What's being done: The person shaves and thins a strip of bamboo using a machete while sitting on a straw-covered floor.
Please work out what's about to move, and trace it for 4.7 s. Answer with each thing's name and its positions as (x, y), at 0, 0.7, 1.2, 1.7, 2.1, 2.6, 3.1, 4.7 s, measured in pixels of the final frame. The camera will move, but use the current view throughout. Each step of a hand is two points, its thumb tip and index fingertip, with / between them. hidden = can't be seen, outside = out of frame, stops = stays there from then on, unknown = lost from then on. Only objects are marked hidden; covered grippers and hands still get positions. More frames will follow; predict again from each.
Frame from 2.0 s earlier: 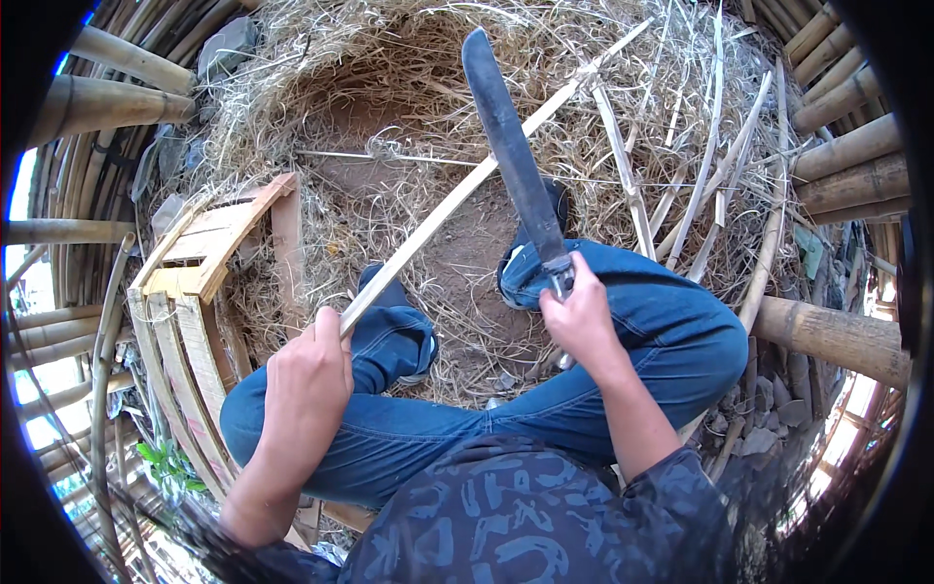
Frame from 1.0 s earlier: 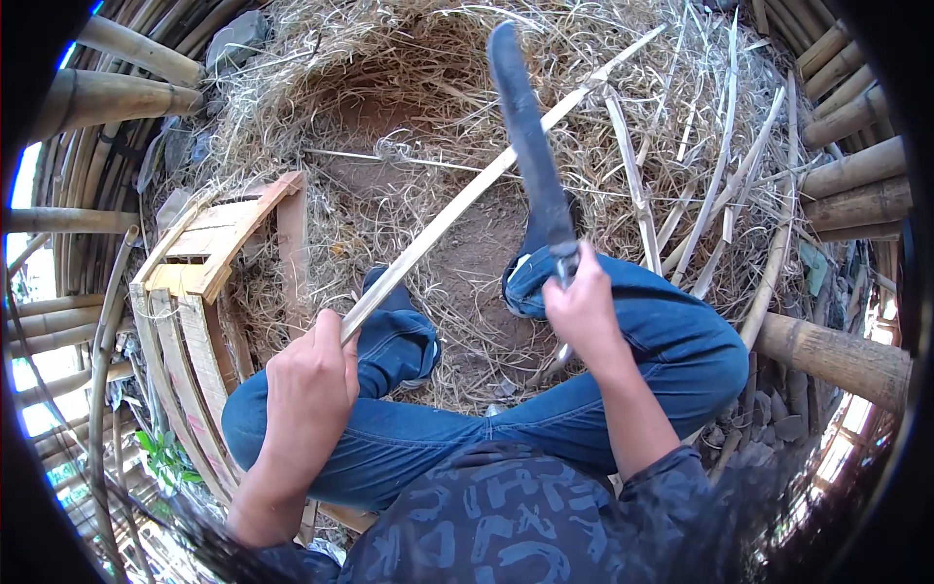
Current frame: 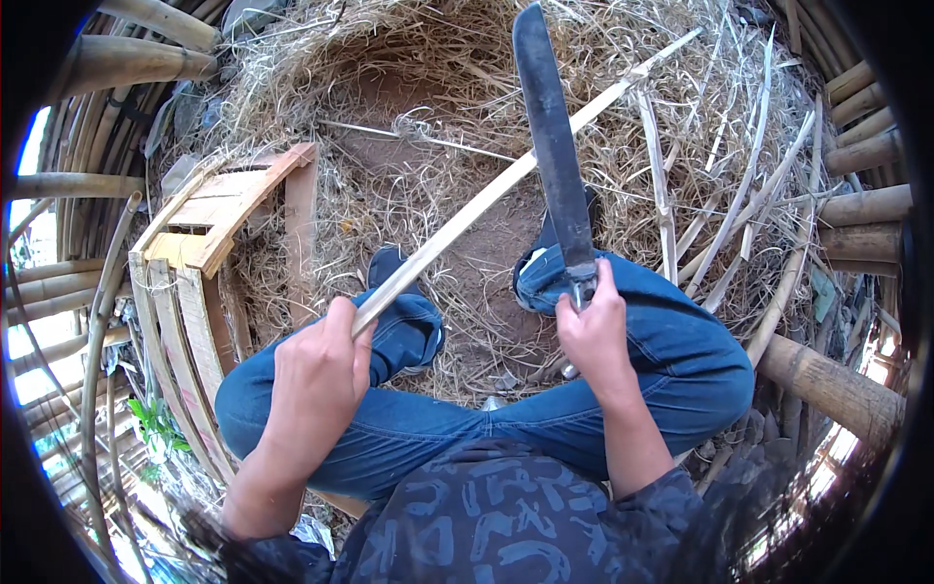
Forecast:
machete with long dark blade: (559, 168) (533, 177) (558, 171) (589, 163) (545, 180) (580, 157) (544, 172) (373, 326)
long pale bamboo strip: (499, 185) (484, 195) (491, 193) (496, 196) (493, 194) (482, 205) (471, 204) (548, 276)
left hand: (367, 327)/(348, 331) (367, 324)/(352, 328) (373, 331)/(356, 332) (377, 334)/(358, 333) (377, 329)/(360, 330) (384, 329)/(366, 328) (382, 314)/(365, 328) (452, 395)/(459, 424)
right hand: (567, 295)/(578, 271) (544, 307)/(557, 284) (558, 293)/(569, 271) (570, 284)/(580, 265) (560, 306)/(567, 286) (576, 283)/(584, 264) (556, 299)/(566, 276) (490, 433)/(520, 398)

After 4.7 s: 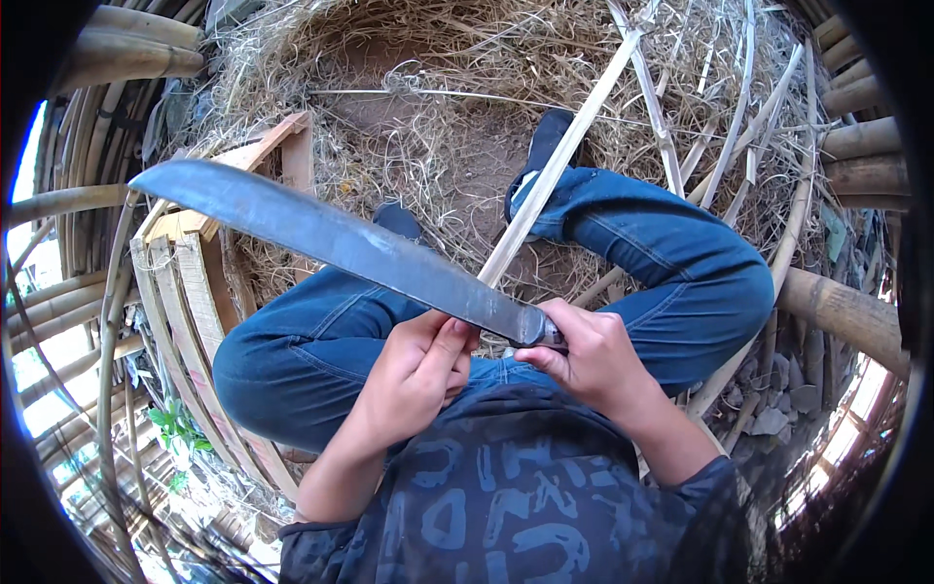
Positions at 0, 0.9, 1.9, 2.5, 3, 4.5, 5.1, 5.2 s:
machete with long dark blade: (372, 251) (387, 238) (589, 124) (385, 225) (548, 106) (453, 173) (372, 324) (376, 288)
long pale bamboo strip: (552, 172) (539, 182) (500, 191) (518, 192) (509, 197) (527, 204) (524, 211) (516, 214)
left hand: (462, 311)/(472, 349) (446, 332)/(455, 370) (363, 392)/(375, 424) (403, 364)/(415, 399) (380, 396)/(391, 428) (424, 378)/(432, 400) (442, 368)/(448, 388) (427, 379)/(433, 401)
right hand: (508, 360)/(538, 320) (522, 349)/(558, 316) (602, 235)/(611, 253) (509, 329)/(551, 303) (575, 205)/(599, 223) (530, 298)/(569, 302) (492, 373)/(540, 344) (505, 349)/(552, 326)

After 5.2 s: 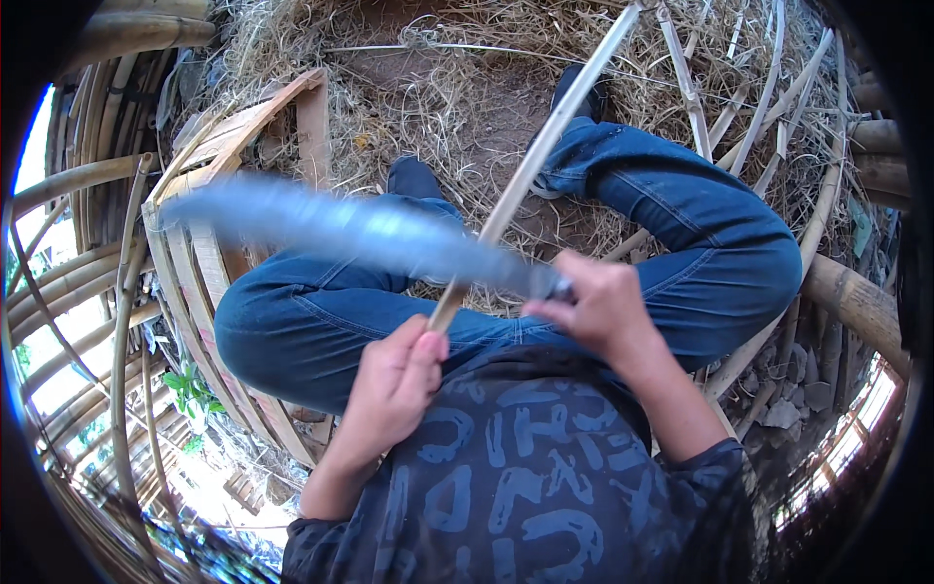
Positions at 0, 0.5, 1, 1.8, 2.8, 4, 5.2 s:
machete with long dark blade: (387, 237) (476, 125) (491, 135) (370, 285) (622, 116) (392, 167) (508, 34)
long pale bamboo strip: (534, 161) (522, 163) (528, 179) (566, 174) (495, 163) (537, 82) (542, 64)
left hand: (434, 332)/(440, 357) (421, 315)/(438, 342) (405, 348)/(433, 375) (466, 330)/(485, 360) (364, 330)/(385, 373) (381, 296)/(368, 297) (386, 288)/(367, 297)
right hand: (519, 305)/(571, 285) (536, 276)/(559, 280) (557, 288)/(579, 291) (514, 372)/(555, 338) (623, 255)/(627, 269) (507, 255)/(551, 243) (558, 163)/(582, 182)

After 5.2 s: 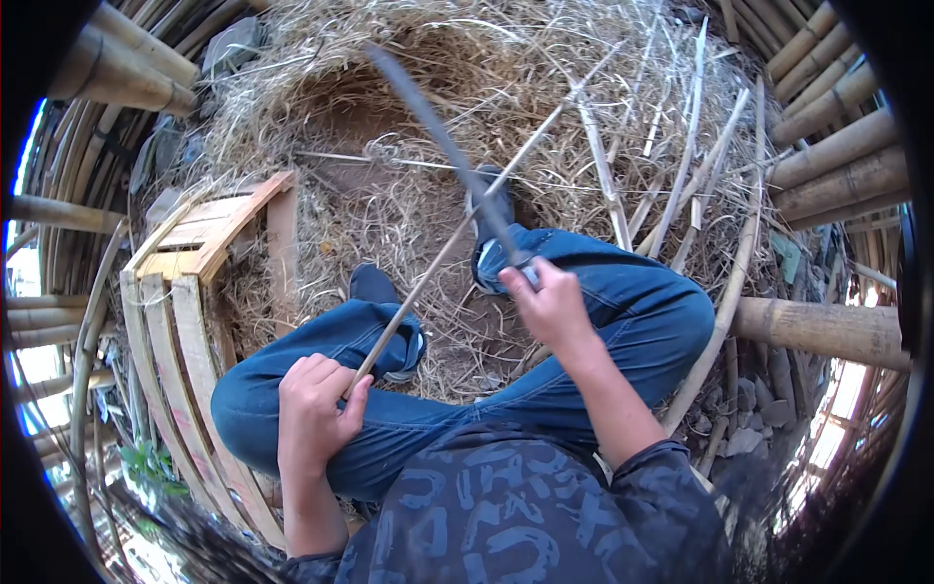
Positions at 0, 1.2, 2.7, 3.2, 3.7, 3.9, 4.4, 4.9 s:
machete with long dark blade: (460, 164) (496, 167) (425, 317) (410, 335) (423, 333) (451, 285) (427, 344) (449, 303)
long pale bamboo strip: (487, 194) (455, 201) (547, 268) (542, 280) (538, 313) (533, 318) (520, 329) (508, 347)
left hand: (367, 382)/(351, 390) (278, 421)/(292, 436) (483, 420)/(485, 440) (459, 422)/(457, 460) (472, 437)/(471, 470) (464, 448)/(463, 480) (448, 444)/(445, 482) (442, 460)/(435, 492)
right hand: (500, 273)/(519, 285) (504, 328)/(518, 329) (549, 367)/(565, 362) (531, 382)/(549, 374) (558, 365)/(567, 357) (574, 346)/(584, 345) (534, 409)/(558, 381) (561, 372)/(582, 353)

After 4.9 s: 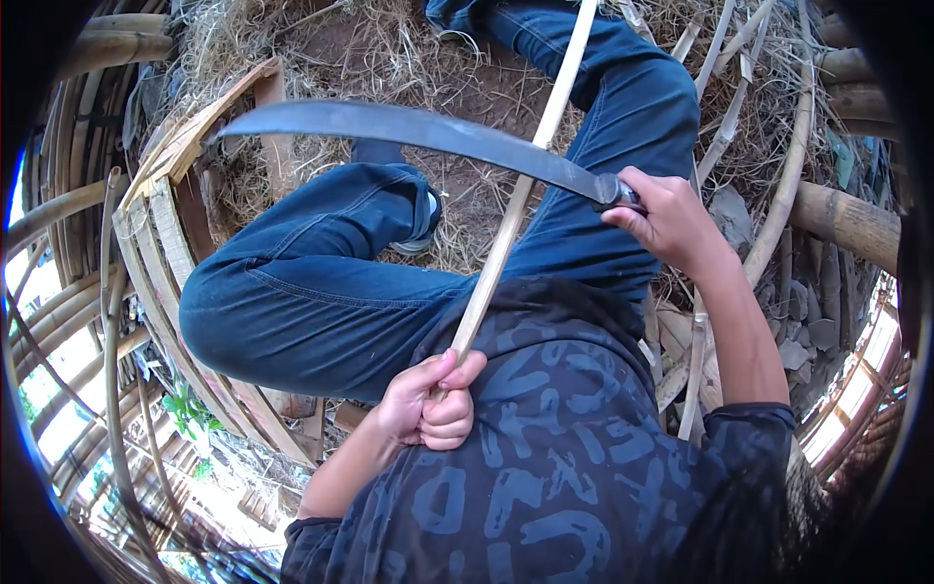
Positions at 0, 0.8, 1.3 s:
machete with long dark blade: (445, 134) (428, 132) (410, 207)
long pale bamboo strip: (525, 181) (521, 147) (521, 145)
left hand: (445, 340)/(438, 385) (428, 344)/(421, 387) (423, 348)/(415, 390)
right hand: (600, 218)/(626, 196) (575, 214)/(609, 190) (554, 248)/(583, 213)

